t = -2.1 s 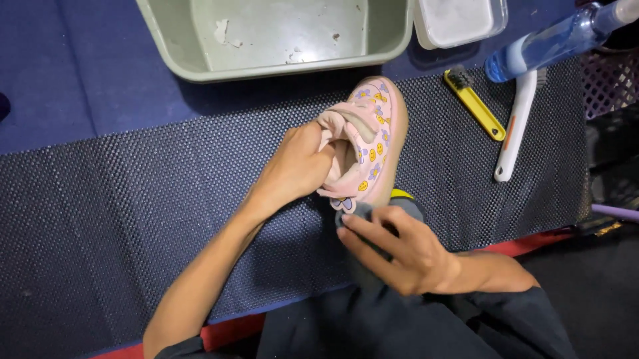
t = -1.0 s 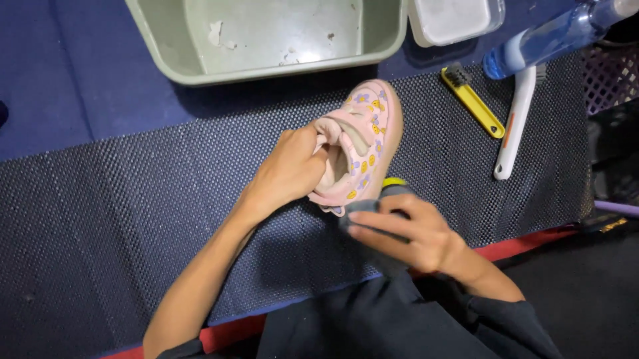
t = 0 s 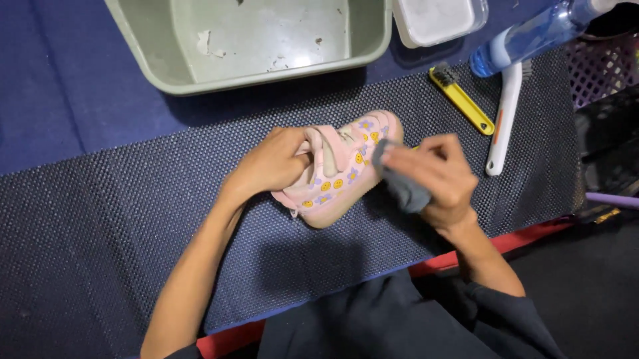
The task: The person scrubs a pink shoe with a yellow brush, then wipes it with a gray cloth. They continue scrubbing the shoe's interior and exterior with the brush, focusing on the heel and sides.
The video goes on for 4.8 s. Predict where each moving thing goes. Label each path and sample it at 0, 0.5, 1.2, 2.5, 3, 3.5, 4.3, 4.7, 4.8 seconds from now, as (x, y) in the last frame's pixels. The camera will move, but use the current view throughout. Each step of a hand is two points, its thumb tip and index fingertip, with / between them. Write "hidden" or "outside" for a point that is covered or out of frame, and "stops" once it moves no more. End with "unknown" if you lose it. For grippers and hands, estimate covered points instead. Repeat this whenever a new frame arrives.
pink child's shoe: (339, 168) (349, 169) (353, 171) (355, 172) (356, 173) (366, 172) (349, 136) stops
gray cloth: (401, 183) (406, 204) (417, 189) (426, 171) (424, 180) (462, 123) (443, 149) stops
yellow-handled brush: (462, 100) (462, 100) (462, 100) (462, 100) (462, 100) (462, 100) (458, 94) (445, 126) (390, 184)
left hand: (306, 158)/(318, 156) (313, 161)/(332, 156) (317, 163)/(336, 157) (318, 166)/(347, 144) (317, 167)/(347, 146) (326, 176)/(349, 154) (339, 219)/(320, 198) (312, 201)/(313, 204) (310, 202)/(313, 208)
right hand: (394, 187)/(385, 158) (396, 199)/(385, 184) (401, 184)/(390, 173) (407, 162)/(395, 154) (403, 174)/(393, 162) (441, 118)/(438, 101) (445, 107)/(455, 85) (452, 142)/(456, 114) (399, 197)/(392, 173)

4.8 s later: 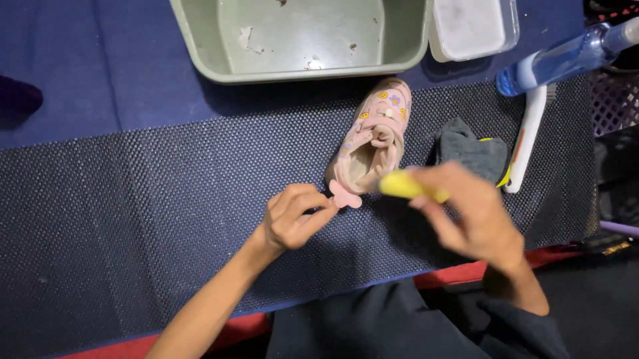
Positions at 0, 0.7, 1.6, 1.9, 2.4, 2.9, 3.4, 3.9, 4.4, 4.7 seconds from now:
yellow-handled brush: (414, 186) (367, 224) (366, 215) (366, 222) (369, 228) (390, 218) (415, 208) (419, 208) (417, 213) (402, 205)
right hand: (419, 202)/(414, 178) (395, 242)/(378, 210) (379, 231)/(364, 201) (382, 237)/(362, 210) (381, 238)/(361, 215) (392, 222)/(379, 214) (407, 215)/(396, 207) (406, 214)/(391, 205) (403, 222)/(382, 210) (394, 221)/(375, 210)

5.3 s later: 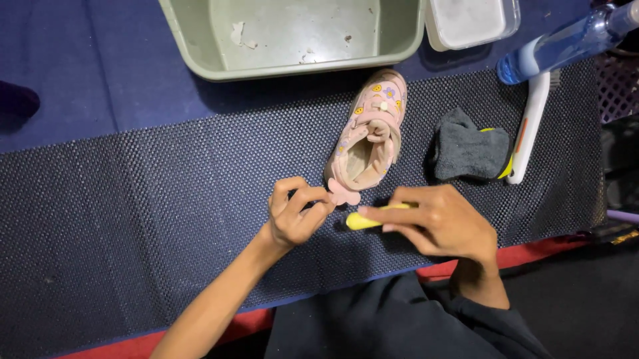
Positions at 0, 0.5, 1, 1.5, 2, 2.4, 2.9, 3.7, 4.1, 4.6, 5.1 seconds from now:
pink child's shoe: (368, 132) (369, 130) (368, 131) (366, 132) (361, 133) (359, 152) (361, 164) (365, 160) (366, 137) (373, 112) (371, 133)
yellow-handled brush: (381, 215) (377, 214) (382, 204) (373, 185) (384, 169) (360, 170) (331, 171) (325, 160) (336, 186) (302, 92) (338, 194)
left hand: (335, 193)/(327, 207) (336, 196)/(326, 210) (332, 191)/(329, 206) (335, 192)/(338, 204) (354, 207)/(322, 201) (343, 199)/(336, 199) (345, 200)/(337, 201) (340, 200)/(329, 205) (341, 199)/(327, 206) (345, 198)/(319, 213) (341, 204)/(339, 192)
right hand: (382, 224)/(361, 217) (381, 223)/(360, 213) (384, 217)/(361, 198) (384, 200)/(378, 191) (396, 169)/(383, 151) (378, 153)/(378, 167) (335, 183)/(346, 163) (331, 147)/(330, 153) (309, 162)/(327, 163) (300, 178)/(325, 182) (314, 180)/(335, 171)

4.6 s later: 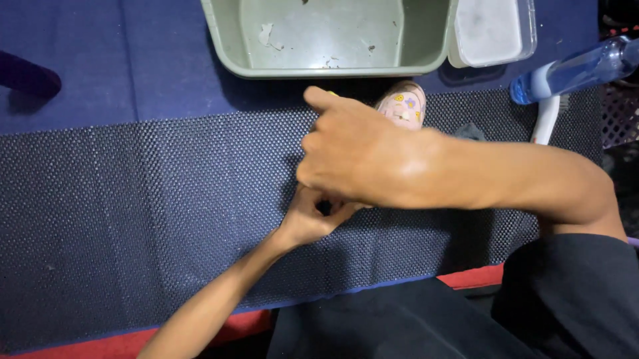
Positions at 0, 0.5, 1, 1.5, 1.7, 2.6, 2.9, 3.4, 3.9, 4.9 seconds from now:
pink child's shoe: (395, 120) (392, 140) (390, 139) (387, 148) (386, 158) (384, 170) (384, 168) (383, 171) stops
yellow-handled brush: (332, 95) (360, 197) (355, 193) (356, 188) (359, 140) (355, 177) (350, 174) (346, 176) (345, 178) (355, 183)
left hand: (362, 202)/(335, 215) (356, 207)/(356, 196) (361, 206)/(347, 207) (356, 207)/(360, 196) (360, 206)/(352, 205) (354, 203)/(354, 197) (357, 200)/(350, 199) (358, 201)/(351, 198) (358, 203)/(352, 196) (353, 206)/(358, 195)
right hand: (323, 179)/(347, 184) (337, 182)/(359, 174) (360, 182)/(376, 169) (374, 180)/(373, 178) (383, 134)/(355, 130) (374, 179)/(367, 181) (371, 163)/(360, 174) (375, 164)/(362, 162) (381, 165)/(363, 167) (372, 174)/(376, 180)

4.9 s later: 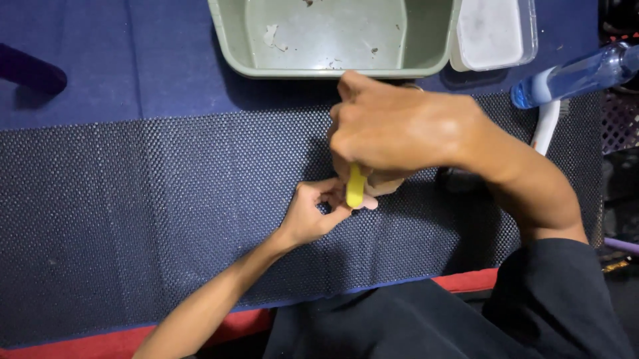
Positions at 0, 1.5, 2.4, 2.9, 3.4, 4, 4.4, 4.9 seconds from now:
pink child's shoe: (383, 176) (389, 140) (397, 142) (397, 142) (397, 142) (397, 142) (397, 142) (386, 177)
yellow-handled brush: (355, 182) (436, 132) (485, 126) (486, 121) (478, 120) (483, 115) (440, 138) (359, 181)
left hand: (353, 206)/(358, 195) (357, 187)/(354, 188) (301, 41)/(294, 44) (319, 121)/(312, 112) (298, 116)/(308, 103) (309, 39)/(287, 51) (337, 189)/(344, 183) (347, 213)/(347, 207)
right hand: (372, 174)/(376, 180) (455, 128)/(419, 124) (487, 135)/(469, 113) (491, 127)/(471, 107) (482, 127)/(465, 106) (489, 124)/(469, 100) (461, 139)/(435, 133) (375, 177)/(369, 191)

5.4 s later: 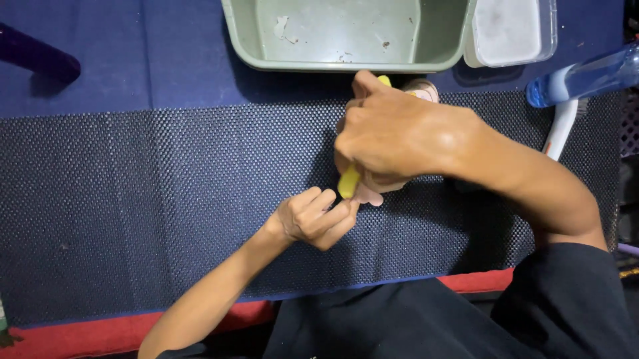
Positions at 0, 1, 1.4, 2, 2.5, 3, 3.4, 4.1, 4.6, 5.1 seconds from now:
pink child's shoe: (391, 160) (388, 165) (385, 139) (395, 139) (399, 139) (401, 139) (403, 138) stops
yellow-handled brush: (353, 172) (354, 165) (380, 191) (430, 215) (398, 219) (410, 231) (408, 220) (409, 214) (412, 216) (426, 215)
left hand: (361, 206)/(348, 206) (353, 198)/(345, 212) (347, 192)/(346, 193) (345, 183)/(359, 193) (349, 180)/(358, 191) (352, 185)/(357, 193) (356, 188)/(358, 190) stops
right hand: (364, 171)/(368, 175) (364, 165)/(381, 161) (397, 180)/(368, 188) (446, 224)/(412, 208) (423, 222)/(385, 212) (428, 242)/(403, 222) (416, 229)/(399, 210) (416, 227)/(404, 201) (414, 227)/(405, 206) (432, 227)/(419, 206)

